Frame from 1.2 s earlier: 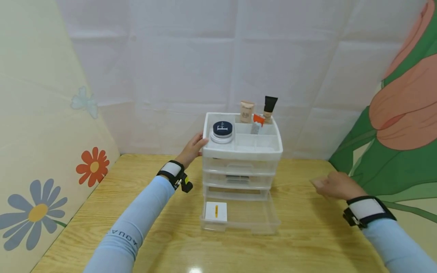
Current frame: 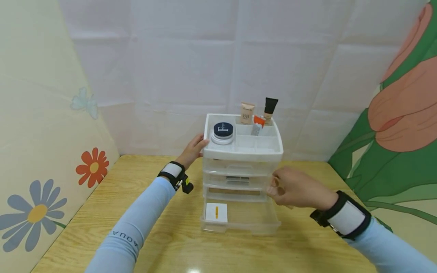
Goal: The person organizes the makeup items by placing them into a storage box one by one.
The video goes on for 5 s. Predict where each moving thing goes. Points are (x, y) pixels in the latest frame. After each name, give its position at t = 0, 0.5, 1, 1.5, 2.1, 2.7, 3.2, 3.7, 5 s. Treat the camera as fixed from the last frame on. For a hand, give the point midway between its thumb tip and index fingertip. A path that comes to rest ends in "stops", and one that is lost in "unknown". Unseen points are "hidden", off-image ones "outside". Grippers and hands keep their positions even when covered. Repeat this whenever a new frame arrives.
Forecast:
small clear pink makeup compact: (272, 190) (252, 194) (248, 202) (249, 212) (250, 217) (250, 219) (250, 219) (250, 219) hidden
right hand: (284, 192) (266, 198) (262, 203) (261, 214) (260, 217) (259, 218) (260, 218) (262, 219) (253, 226)

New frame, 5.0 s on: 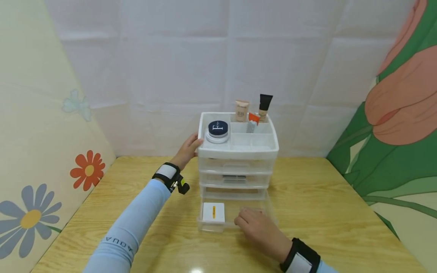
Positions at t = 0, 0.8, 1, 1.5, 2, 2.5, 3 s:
clear plastic drawer: (234, 217) (234, 214) (233, 209) (232, 199) (231, 193) stops
right hand: (249, 225) (251, 217) (249, 211) (247, 198) (246, 191) (248, 189) unknown

